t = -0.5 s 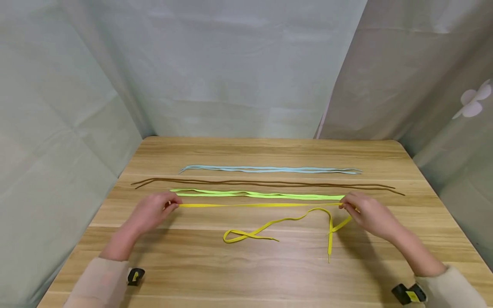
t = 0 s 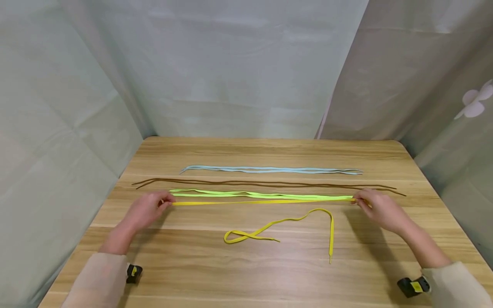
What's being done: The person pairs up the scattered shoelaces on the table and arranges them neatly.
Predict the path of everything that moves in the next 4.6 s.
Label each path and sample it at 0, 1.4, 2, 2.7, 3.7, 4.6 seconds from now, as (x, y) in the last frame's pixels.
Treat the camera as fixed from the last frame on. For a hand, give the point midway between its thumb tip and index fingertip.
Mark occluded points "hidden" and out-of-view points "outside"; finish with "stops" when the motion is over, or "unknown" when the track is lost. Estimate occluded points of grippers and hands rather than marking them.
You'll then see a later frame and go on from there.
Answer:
left hand: (163, 204) (158, 206) (158, 207) (160, 207) (214, 215) (259, 240)
right hand: (348, 204) (356, 210) (358, 212) (357, 212) (327, 217) (321, 223)

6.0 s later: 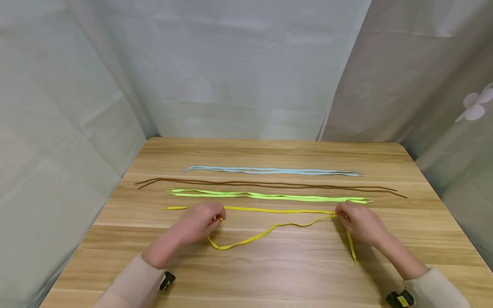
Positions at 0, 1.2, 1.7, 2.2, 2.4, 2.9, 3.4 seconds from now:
yellow shoelace: (270, 230) (267, 213) stops
left hand: (213, 220) (162, 214) (156, 213) stops
right hand: (331, 217) (337, 213) (345, 213) (355, 214) stops

